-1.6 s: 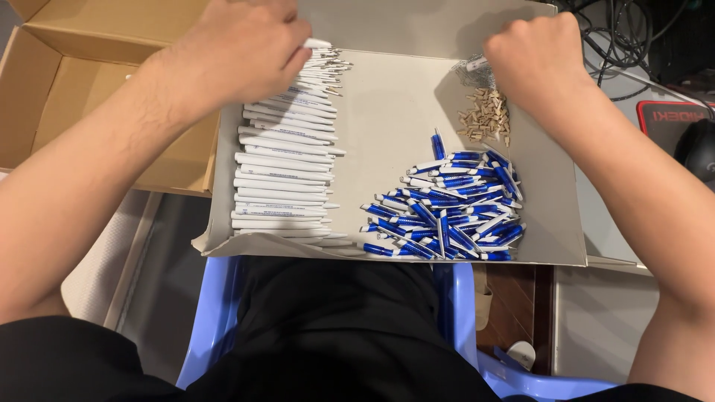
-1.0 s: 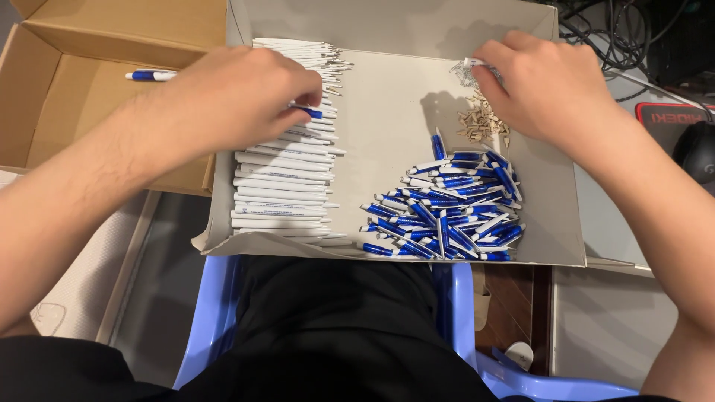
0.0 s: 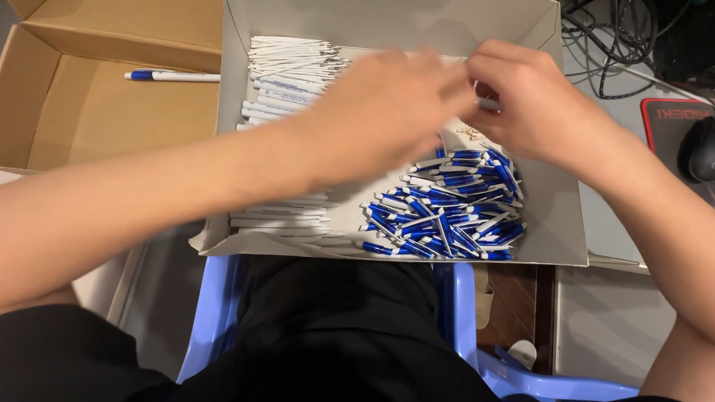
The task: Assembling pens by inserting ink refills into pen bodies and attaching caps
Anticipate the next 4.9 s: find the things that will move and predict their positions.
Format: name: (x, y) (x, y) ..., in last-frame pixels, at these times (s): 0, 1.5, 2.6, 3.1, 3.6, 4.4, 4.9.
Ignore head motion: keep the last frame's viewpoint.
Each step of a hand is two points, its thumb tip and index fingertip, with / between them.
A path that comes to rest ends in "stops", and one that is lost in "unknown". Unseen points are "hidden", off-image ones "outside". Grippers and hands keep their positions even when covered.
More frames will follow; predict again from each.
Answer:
white pen barrel: (181, 77) (181, 77) (181, 77) (185, 78) (160, 68) (402, 134) (398, 133)
left hand: (442, 140)/(456, 103) (209, 150)/(226, 167) (198, 159)/(189, 162) (156, 87)/(160, 78) (125, 71)/(114, 54) (376, 144)/(382, 137) (374, 138)/(370, 135)
right hand: (476, 104)/(494, 102) (338, 84)/(339, 88) (404, 60)/(404, 64) (496, 83)/(495, 97) (496, 97)/(502, 112) (426, 140)/(417, 133) (427, 135)/(417, 132)

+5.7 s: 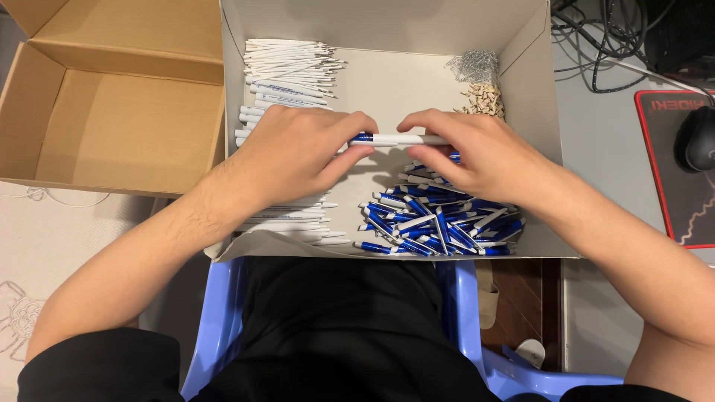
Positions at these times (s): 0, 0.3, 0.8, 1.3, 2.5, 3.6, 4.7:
white pen barrel: (402, 140) (399, 143) (399, 144) (398, 149) (400, 151) (399, 154) (405, 157)
blue pen cap with white clip: (362, 138) (364, 146) (368, 144) (368, 151) stops
left hand: (366, 149)/(365, 139) (369, 158)/(371, 137) (367, 150)/(363, 143) (366, 151)/(361, 165) (366, 160)/(369, 144) stops
right hand: (415, 148)/(402, 136) (419, 140)/(411, 149) (424, 143)/(429, 161) (421, 143)/(430, 162) (419, 148)/(419, 156) (418, 156)/(417, 156) (418, 162)/(418, 157)

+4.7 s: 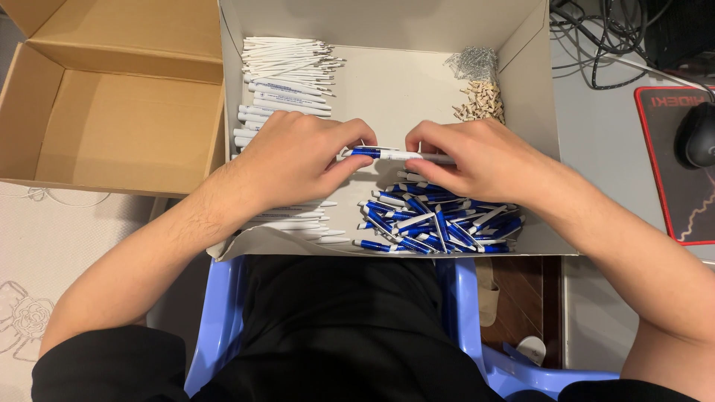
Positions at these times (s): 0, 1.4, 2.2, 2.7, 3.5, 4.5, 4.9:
white pen barrel: (402, 155) (403, 149) (400, 146) (431, 130) hidden (485, 82) (593, 73)
blue pen cap with white clip: (364, 153) (376, 150) (368, 144) (377, 134) (386, 127) (409, 156) hidden
left hand: (363, 159)/(366, 147) (361, 144)/(355, 158) (370, 150)/(369, 142) (359, 134)/(367, 133) (378, 135)/(379, 121) (401, 157)/(409, 148) (434, 191)/(438, 186)
right hand: (416, 160)/(416, 155) (417, 151)/(410, 151) (413, 144)/(395, 141) (430, 137)/(419, 129) (443, 124)/(415, 144) (488, 87)/(476, 92) (496, 83)/(510, 99)

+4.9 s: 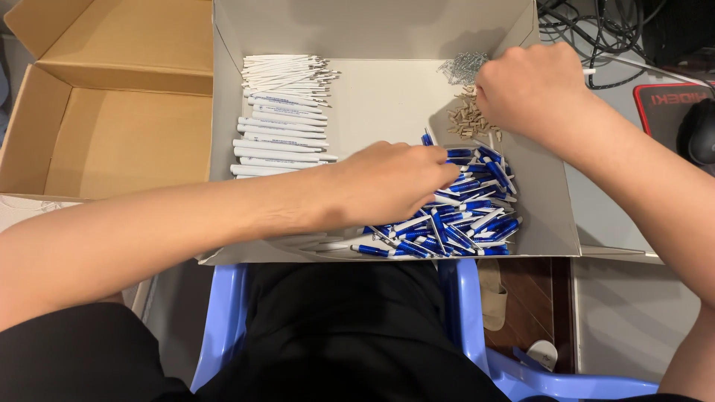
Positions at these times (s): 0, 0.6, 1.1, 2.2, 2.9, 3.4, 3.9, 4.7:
white pen barrel: (588, 71) hidden hidden hidden hidden hidden hidden (368, 130)
thin white ink refill: hidden hidden (410, 137) (376, 133) (294, 53) hidden hidden hidden
small metal spring: hidden hidden hidden (415, 127) (484, 54) hidden hidden hidden
left hand: (430, 193)/(435, 188) (410, 144)/(407, 126) (408, 148)/(402, 133) (333, 140)/(339, 144) (244, 52)/(250, 56) (211, 49)/(223, 65) (292, 74)/(273, 60) (336, 134)/(333, 122)
right hand: (491, 84)/(506, 100) (434, 129)/(436, 123) (421, 152)/(437, 144) (437, 115)/(443, 125) (517, 48)/(504, 55) (525, 42)/(516, 52) (483, 60)/(464, 44) (397, 148)/(394, 128)

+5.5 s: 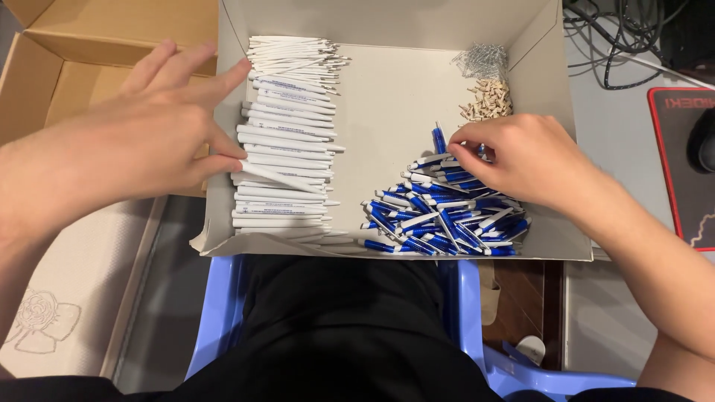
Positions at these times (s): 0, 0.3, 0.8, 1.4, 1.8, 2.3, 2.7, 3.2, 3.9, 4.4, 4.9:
white pen with blue cap: hidden hidden (273, 65) (273, 65) (273, 65) (248, 36) (190, 16) (391, 44) (426, 98) (405, 124) (401, 131)
left hand: (234, 168)/(234, 166) (251, 169)/(242, 153) (179, 153)/(179, 147) (225, 126)/(236, 107) (222, 109)/(253, 41) (198, 46)/(239, 15) outside outside (386, 54)/(426, 41) (393, 69)/(411, 48) (378, 80)/(395, 58)
right hand: (461, 148)/(457, 149) (462, 147)/(458, 148) (486, 141)/(479, 144) (529, 147)/(518, 151) (535, 139)/(523, 139) (526, 149)/(513, 148) (501, 151)/(487, 151) (535, 92)/(521, 102) (529, 45)/(500, 28) (460, 91)/(438, 81) (460, 89)/(438, 88)

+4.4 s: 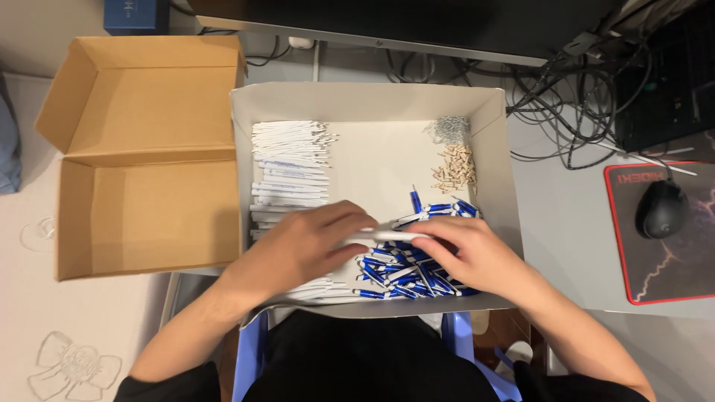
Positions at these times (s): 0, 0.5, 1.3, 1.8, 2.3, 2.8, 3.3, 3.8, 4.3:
left hand: (364, 248)/(375, 232) (354, 246)/(365, 230) (352, 248)/(368, 237) (351, 249)/(363, 251) (355, 246)/(368, 236) stops
right hand: (416, 240)/(400, 231) (416, 234)/(401, 231) (422, 235)/(412, 238) (419, 240)/(410, 240) (418, 238)/(406, 237) (415, 240)/(402, 237) (415, 244)/(406, 239) (414, 245)/(407, 240) (412, 249)/(413, 242)

